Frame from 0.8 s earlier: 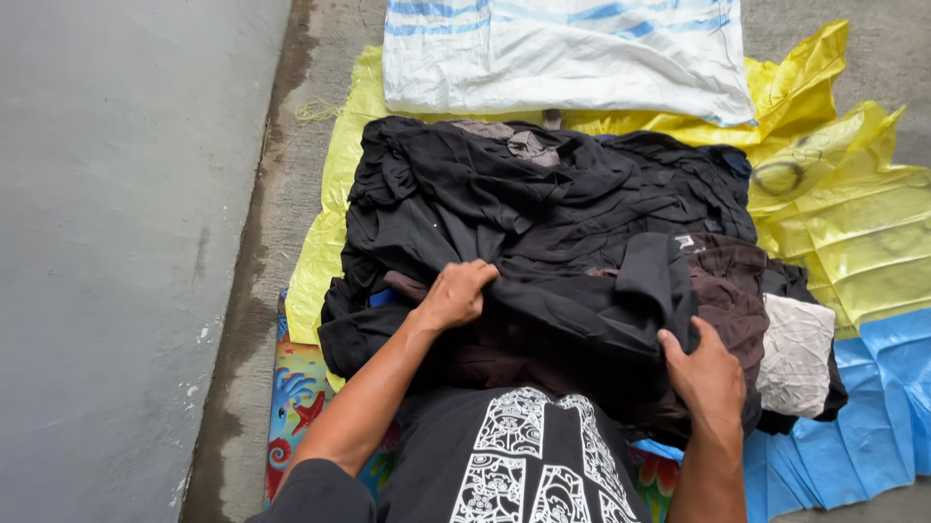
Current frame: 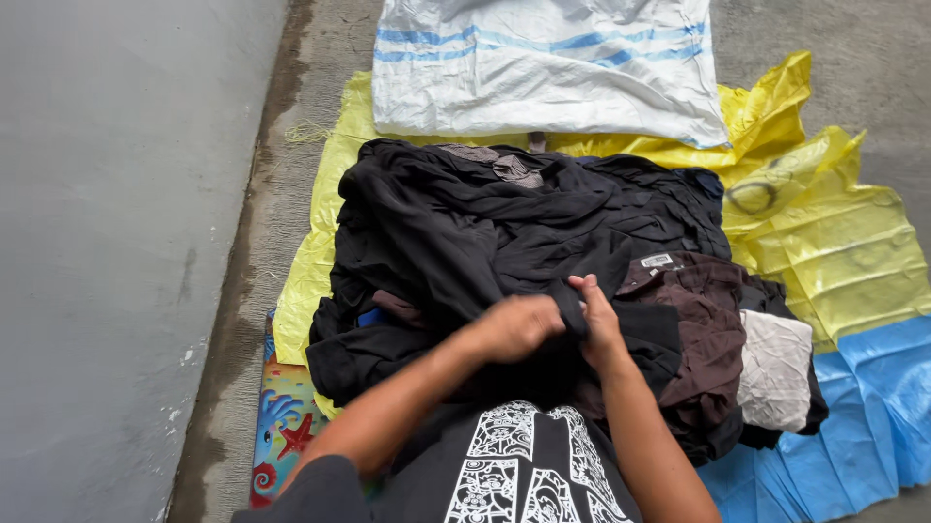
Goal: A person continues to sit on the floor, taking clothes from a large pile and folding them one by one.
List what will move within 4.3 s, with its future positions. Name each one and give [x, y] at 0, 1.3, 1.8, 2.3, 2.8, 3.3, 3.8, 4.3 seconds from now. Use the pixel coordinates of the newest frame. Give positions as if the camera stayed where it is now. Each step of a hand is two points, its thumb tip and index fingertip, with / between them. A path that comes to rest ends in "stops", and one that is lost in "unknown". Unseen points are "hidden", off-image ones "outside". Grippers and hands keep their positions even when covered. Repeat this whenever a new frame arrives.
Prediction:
black garment: [502, 283] [471, 320] [475, 330] [462, 319] [481, 318] [504, 293] [537, 321] [507, 320]
left hand: [560, 314]/[560, 318] [357, 272]/[310, 288] [394, 364]/[390, 366] [392, 283]/[383, 277] [449, 422]/[463, 396] [316, 338]/[312, 324] [384, 251]/[369, 242] [358, 331]/[358, 320]
right hand: [585, 281]/[570, 282] [560, 317]/[570, 285] [620, 362]/[621, 353] [464, 321]/[461, 287] [482, 218]/[496, 233] [678, 202]/[672, 169] [785, 370]/[786, 361] [614, 319]/[624, 303]

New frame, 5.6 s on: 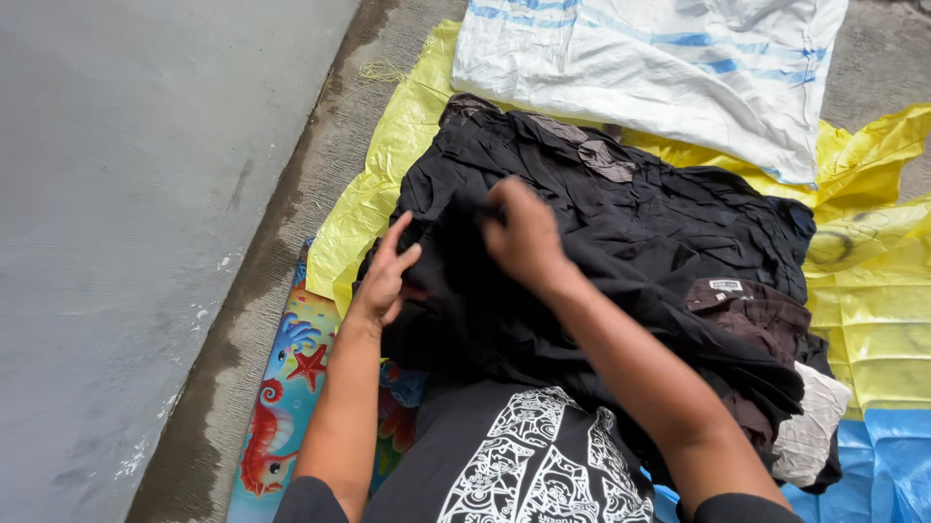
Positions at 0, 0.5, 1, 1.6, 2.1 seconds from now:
black garment: [560, 305] [540, 276] [533, 271] [544, 271] [556, 246]
left hand: [413, 245]/[407, 219] [370, 142]/[364, 122] [309, 131]/[303, 114] [324, 156]/[316, 136] [323, 172]/[315, 153]
right hand: [485, 221]/[490, 205] [605, 299]/[606, 280] [698, 325]/[693, 307] [730, 325]/[732, 309] [795, 296]/[798, 309]

